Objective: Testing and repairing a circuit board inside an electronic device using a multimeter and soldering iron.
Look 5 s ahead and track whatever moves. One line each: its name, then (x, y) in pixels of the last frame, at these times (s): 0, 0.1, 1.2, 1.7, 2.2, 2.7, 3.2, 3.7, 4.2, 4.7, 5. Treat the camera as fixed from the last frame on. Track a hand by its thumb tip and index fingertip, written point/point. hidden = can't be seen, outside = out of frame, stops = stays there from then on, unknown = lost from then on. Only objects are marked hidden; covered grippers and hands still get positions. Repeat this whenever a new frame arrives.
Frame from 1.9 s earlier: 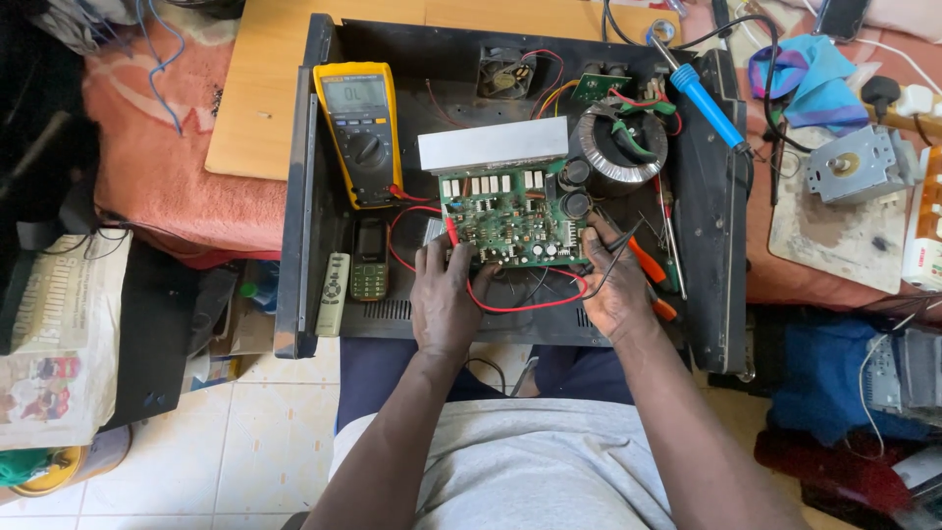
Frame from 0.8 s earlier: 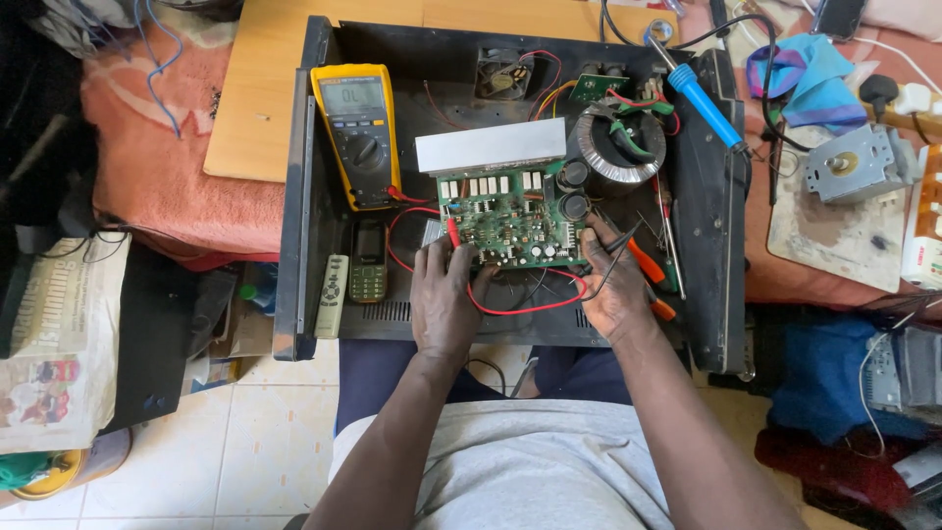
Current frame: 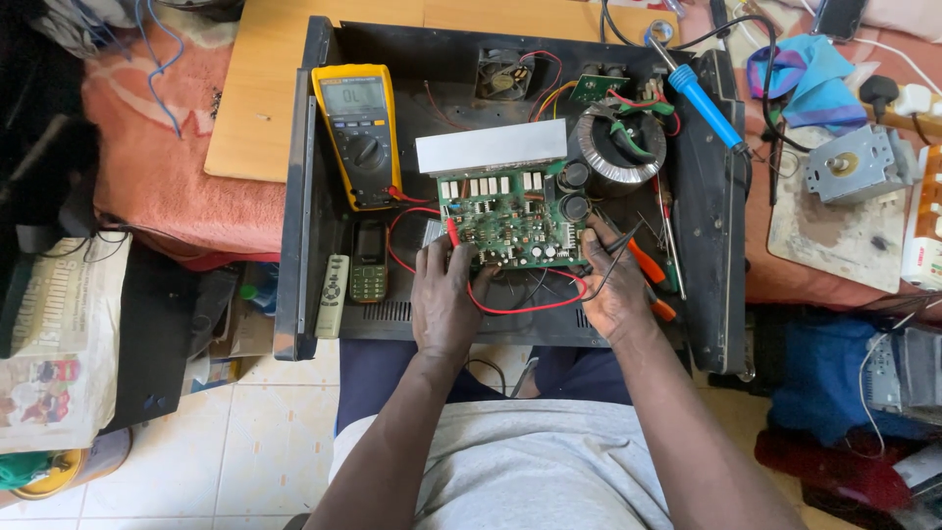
red multimeter probe: (453, 236) (453, 235) (487, 195) (487, 194) (444, 222) stops
left hand: (496, 266)/(472, 256) (500, 270)/(472, 255) (513, 216)/(510, 207) (512, 217)/(510, 213) (474, 240)/(470, 219) (483, 247)/(464, 230) stops

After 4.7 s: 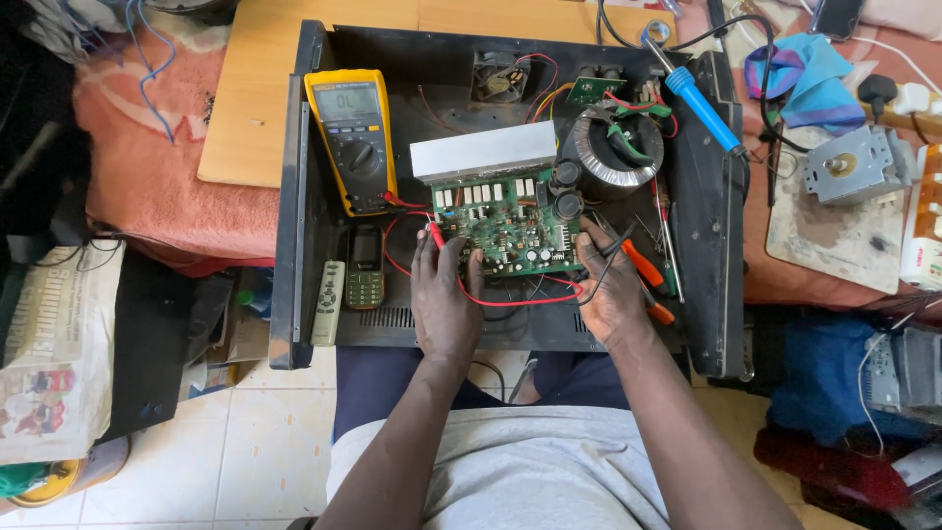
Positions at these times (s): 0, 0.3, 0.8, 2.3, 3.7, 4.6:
red multimeter probe: (437, 237) (437, 236) (437, 236) (443, 217) (485, 203) (483, 200)
black multimeter probe: (618, 241) (617, 243) (617, 243) (595, 225) (533, 220) (535, 226)
left hand: (476, 251)/(461, 239) (476, 250)/(462, 239) (476, 251)/(462, 239) (466, 245)/(462, 218) (497, 209)/(495, 202) (495, 206)/(495, 202)
right hand: (581, 236)/(580, 218) (581, 236)/(580, 218) (581, 236)/(579, 219) (598, 209)/(576, 208) (521, 217)/(521, 207) (520, 220)/(519, 209)

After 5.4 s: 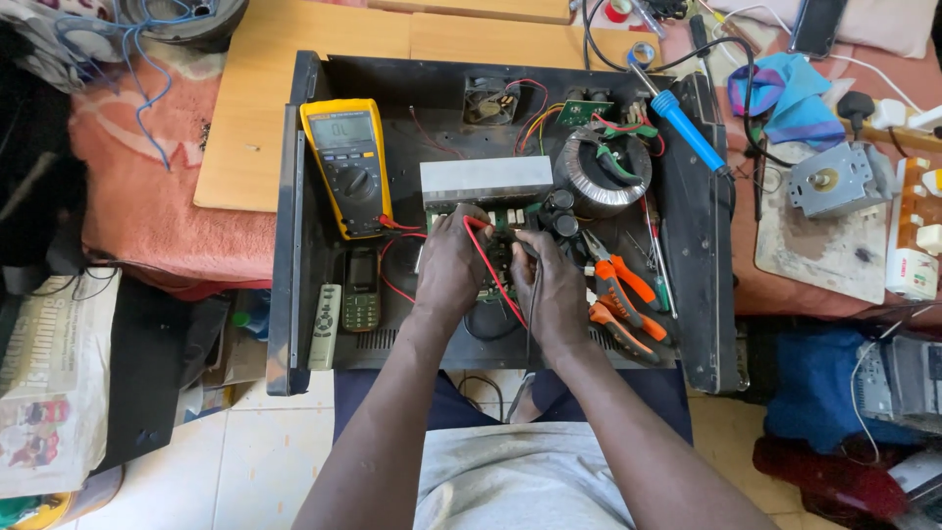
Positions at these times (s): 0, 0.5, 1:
left hand: (489, 226)/(488, 223) (485, 228)/(481, 222) (493, 215)/(498, 198)

